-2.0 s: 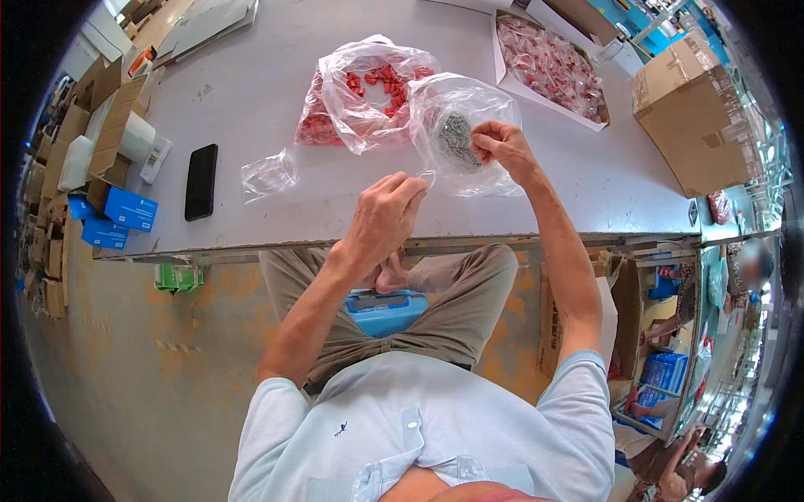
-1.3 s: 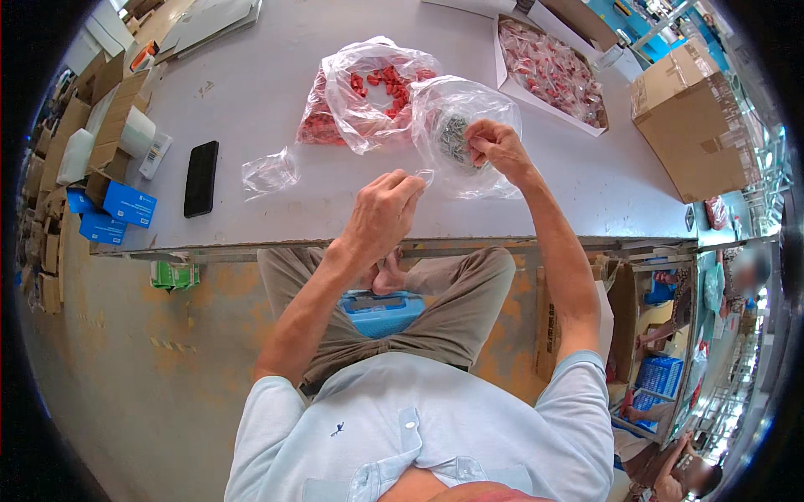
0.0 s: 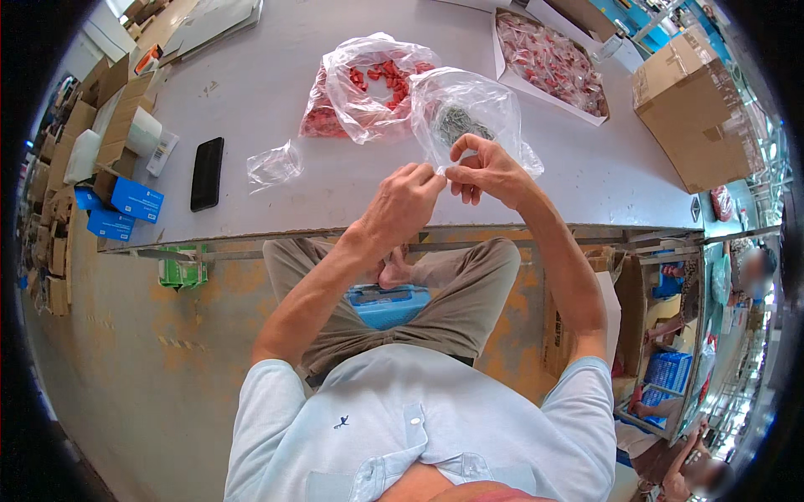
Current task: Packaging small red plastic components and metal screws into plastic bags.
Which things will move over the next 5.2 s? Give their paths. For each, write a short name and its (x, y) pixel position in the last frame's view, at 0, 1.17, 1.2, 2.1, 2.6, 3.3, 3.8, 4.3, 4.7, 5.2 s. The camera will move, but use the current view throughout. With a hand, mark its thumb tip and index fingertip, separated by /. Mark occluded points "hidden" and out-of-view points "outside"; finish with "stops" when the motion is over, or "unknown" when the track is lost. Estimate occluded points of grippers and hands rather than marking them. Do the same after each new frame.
small clear zip bag: (438, 174) (431, 158) (431, 159) (391, 171) (354, 163) (357, 155) (382, 159) (349, 155) (351, 149) (380, 161)
small red plastic component: hidden hidden hidden hidden hidden hidden hidden hidden (371, 125) (384, 148)
left hand: (435, 188)/(440, 183) (424, 166)/(425, 160) (425, 166)/(426, 161) (387, 182)/(388, 177) (351, 175)/(352, 170) (355, 167)/(353, 162) (375, 172)/(377, 164) (346, 168)/(347, 163) (348, 162)/(348, 156) (370, 171)/(373, 163)
right hand: (450, 167)/(454, 163) (459, 137)/(456, 134) (454, 142)/(452, 139) (395, 98)/(390, 87) (399, 103)/(393, 101) (381, 111)/(379, 105) (383, 135)/(387, 132) (389, 96)/(389, 91) (373, 120)/(377, 118) (394, 138)/(396, 131)

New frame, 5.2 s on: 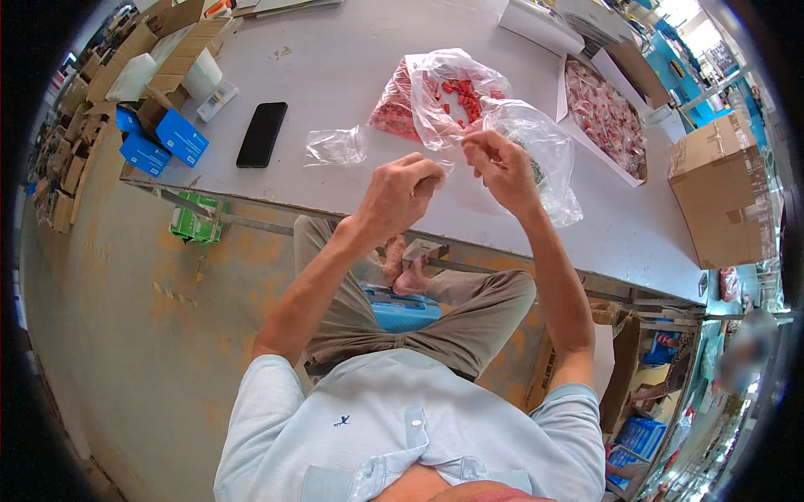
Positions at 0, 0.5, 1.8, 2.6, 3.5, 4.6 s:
small clear zip bag: (445, 171) (458, 182) (471, 191) (479, 207) (482, 220) (484, 216)
small red plastic component: hidden (456, 196) (463, 199) (471, 219) (474, 229) (478, 220)
small red plastic component: (452, 159) (462, 187) (472, 197) (481, 214) (483, 225) (484, 223)
left hand: (433, 177)/(438, 171) (450, 175)/(452, 158) (465, 183)/(463, 181) (468, 192)/(471, 195) (479, 206)/(478, 200) (479, 207)/(479, 200)
right hand: (463, 153)/(465, 147) (476, 172)/(471, 173) (489, 188)/(489, 188) (500, 199)/(493, 200) (500, 209)/(495, 205) (500, 216)/(498, 210)

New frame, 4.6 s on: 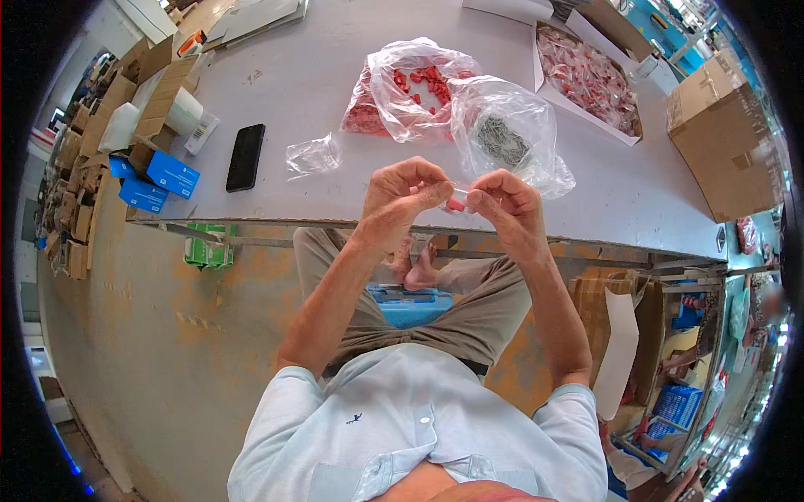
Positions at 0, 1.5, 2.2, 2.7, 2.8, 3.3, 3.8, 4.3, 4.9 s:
small clear zip bag: (457, 200) (456, 227) hidden hidden hidden hidden hidden hidden hidden
small clear zip bag: hidden hidden hidden hidden hidden (326, 157) (368, 158) (395, 183) (405, 191)
small red plastic component: (451, 205) (450, 230) hidden hidden hidden hidden hidden hidden hidden
small red plastic component: (459, 206) (458, 230) hidden hidden hidden hidden hidden hidden hidden
left hand: (450, 190)/(449, 183) (446, 218)/(450, 209) (367, 201)/(366, 196) (310, 179)/(310, 172) (311, 179)/(312, 172) (313, 180)/(311, 171) (305, 177)/(303, 167) (388, 191)/(390, 190) (409, 198)/(399, 202)
right hand: (473, 196)/(472, 191) (473, 220)/(469, 214) (562, 133)/(557, 126) (357, 155)/(349, 150) (348, 152)/(343, 144) (335, 158)/(336, 151) (377, 166)/(374, 174) (406, 192)/(399, 201) (426, 218)/(424, 216)

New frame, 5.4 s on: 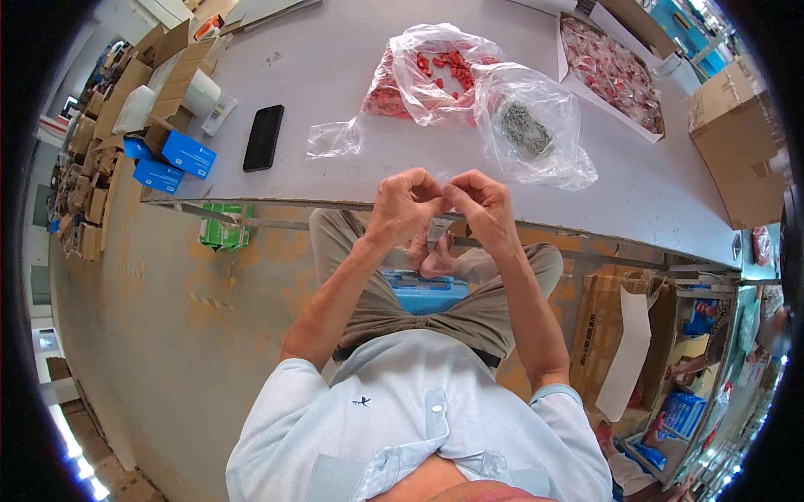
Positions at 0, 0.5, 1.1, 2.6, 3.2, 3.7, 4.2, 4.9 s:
small clear zip bag: (443, 184) (453, 187) (450, 187) (461, 190) (458, 194) (456, 190) (463, 191) (463, 199)
left hand: (446, 197)/(436, 196) (446, 191)/(444, 185) (439, 190)/(443, 193) (454, 195)/(454, 192) (455, 197)/(454, 199) (451, 188)/(451, 194) (458, 198)/(458, 200) (452, 196)/(450, 193)
right hand: (446, 188)/(446, 188) (459, 189)/(461, 190) (461, 188)/(455, 188) (464, 191)/(464, 195) (462, 198)/(463, 200) (464, 197)/(469, 201) (465, 195)/(464, 204) (473, 197)/(475, 205)

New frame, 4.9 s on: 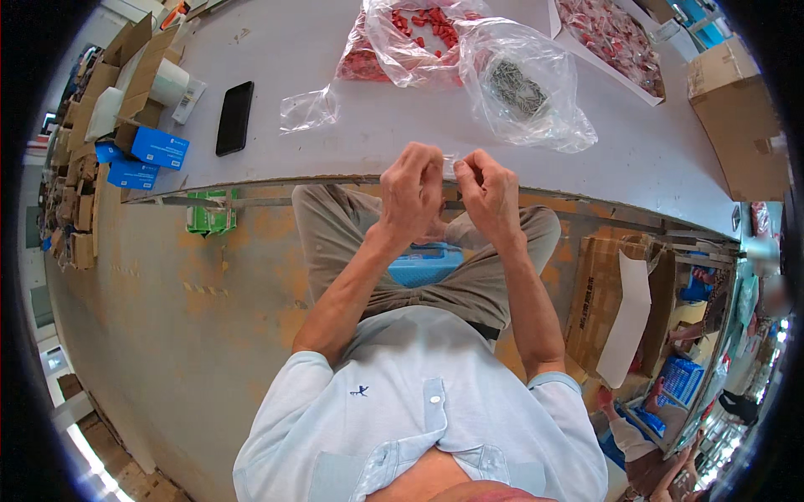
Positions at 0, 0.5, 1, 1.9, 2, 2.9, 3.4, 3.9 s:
small clear zip bag: (450, 166) (452, 161) (438, 142) (449, 122) (453, 121) (457, 120) (452, 138) (456, 133)
left hand: (437, 163)/(436, 160) (442, 173)/(446, 168) (423, 159)/(425, 155) (432, 132)/(438, 128) (428, 134)/(433, 130) (436, 138)/(438, 129) (428, 154)/(431, 147) (435, 150)/(437, 139)
right hand: (460, 163)/(463, 172) (462, 161)/(466, 166) (511, 126)/(506, 128) (527, 79)/(530, 82) (533, 73)/(534, 76) (517, 93)/(517, 87) (512, 152)/(508, 143) (501, 104)/(501, 98)

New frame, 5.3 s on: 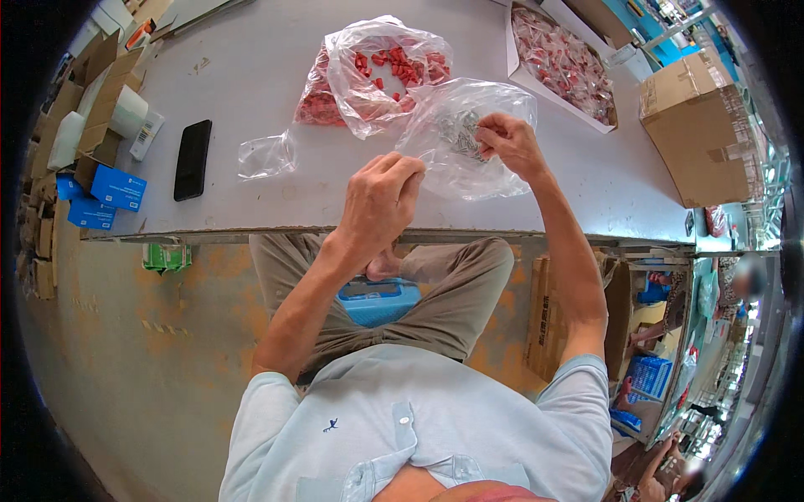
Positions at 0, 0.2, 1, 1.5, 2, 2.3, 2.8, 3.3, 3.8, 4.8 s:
small clear zip bag: (423, 166) (438, 153) (457, 163) (454, 143) (448, 140) (445, 144) (451, 155) (428, 159) (357, 154) (372, 137)
small red plastic component: hidden hidden hidden hidden hidden hidden hidden hidden (378, 61) (381, 124)
small metal screw: (477, 127) (478, 134) (459, 157) hidden hidden hidden hidden hidden hidden hidden
left hand: (419, 173)/(420, 168) (430, 165)/(431, 159) (443, 177)/(453, 168) (440, 153)/(439, 152) (436, 144)/(438, 143) (434, 149)/(437, 142) (437, 166)/(445, 157) (409, 152)/(412, 147) (348, 166)/(349, 162) (367, 149)/(366, 143)
right hand: (480, 133)/(477, 133) (480, 138)/(476, 136) (461, 158)/(466, 144) (474, 138)/(473, 133) (485, 135)/(483, 132) (481, 137)/(479, 135) (463, 138)/(465, 133) (449, 160)/(442, 158) (387, 72)/(384, 64) (383, 136)/(377, 120)

